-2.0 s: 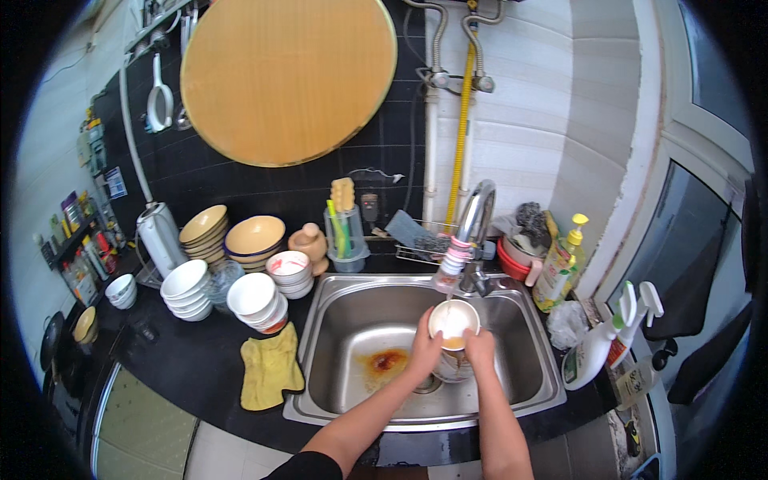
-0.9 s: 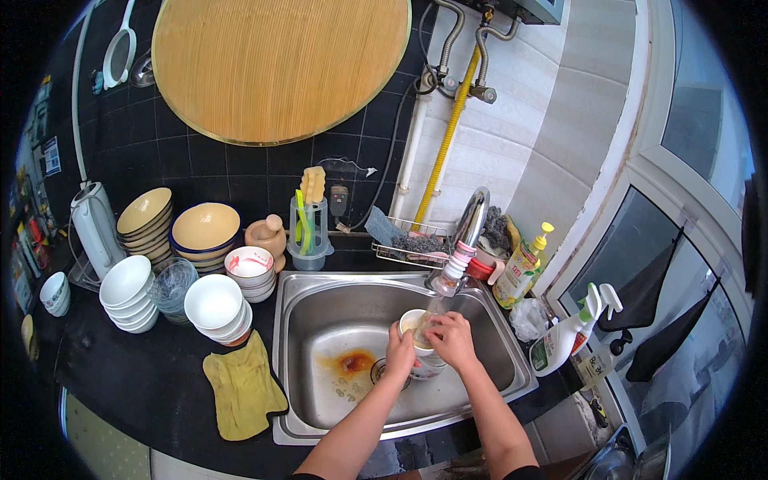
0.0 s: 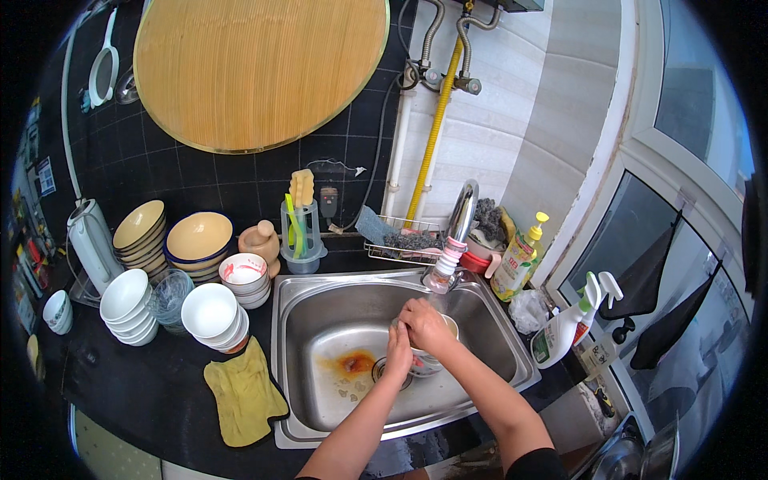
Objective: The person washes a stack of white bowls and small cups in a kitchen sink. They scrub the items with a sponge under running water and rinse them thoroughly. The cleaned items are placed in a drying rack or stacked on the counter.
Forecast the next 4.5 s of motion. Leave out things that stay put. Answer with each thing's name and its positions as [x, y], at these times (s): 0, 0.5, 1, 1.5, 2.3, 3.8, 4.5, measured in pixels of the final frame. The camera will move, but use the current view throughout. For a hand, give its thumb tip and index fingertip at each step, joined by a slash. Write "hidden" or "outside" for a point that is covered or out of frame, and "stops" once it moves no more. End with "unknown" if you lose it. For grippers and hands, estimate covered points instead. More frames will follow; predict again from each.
small white bowl with red and blue print: [415, 329] [418, 328] [420, 328] [416, 326] [419, 335] [418, 316] [410, 314]
left hand: [401, 321]/[402, 320] [398, 323]/[400, 318] [402, 323]/[403, 317] [402, 324]/[398, 317] [398, 319]/[410, 327] [426, 338]/[418, 320] [419, 336]/[410, 317]
right hand: [406, 324]/[404, 319] [410, 336]/[413, 335] [414, 338]/[414, 331] [420, 338]/[418, 324] [413, 362]/[421, 345] [443, 306]/[430, 302] [435, 314]/[435, 311]

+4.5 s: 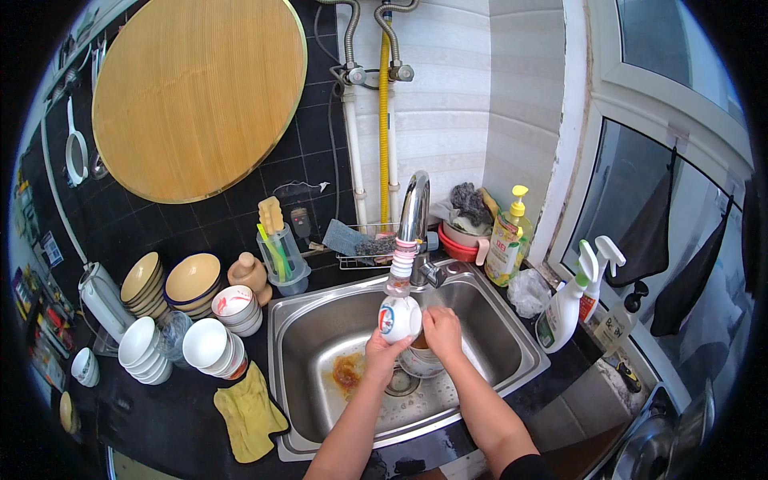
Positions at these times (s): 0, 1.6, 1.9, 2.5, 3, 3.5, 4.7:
left hand: [411, 339]/[400, 321] [398, 328]/[392, 319] [391, 328]/[383, 319] [382, 334]/[374, 314] [389, 343]/[374, 323] [385, 345]/[365, 322] [382, 345]/[374, 326]
right hand: [426, 313]/[427, 310] [426, 354]/[421, 347] [412, 358]/[396, 340] [408, 325]/[419, 318] [406, 326]/[414, 317] [401, 330]/[415, 324] [413, 333]/[409, 330]

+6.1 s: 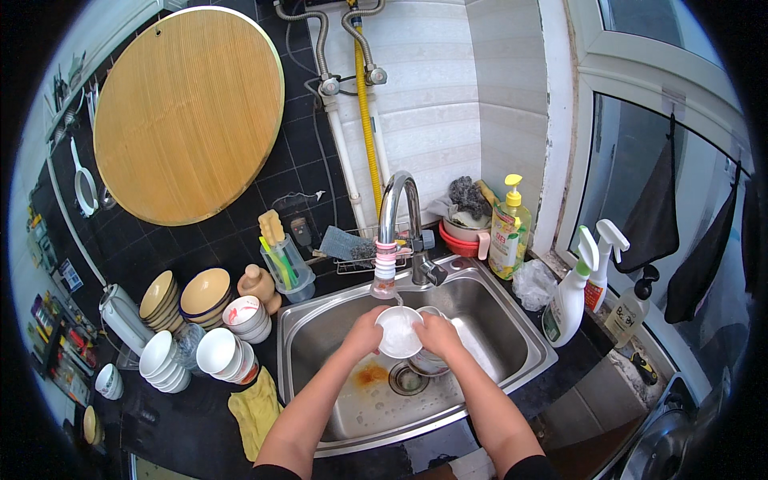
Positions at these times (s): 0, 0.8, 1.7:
left hand: [382, 327]/[388, 307] [407, 368]/[411, 338] [399, 337]/[396, 335]
right hand: [416, 326]/[418, 320] [421, 323]/[427, 315] [392, 324]/[392, 304]

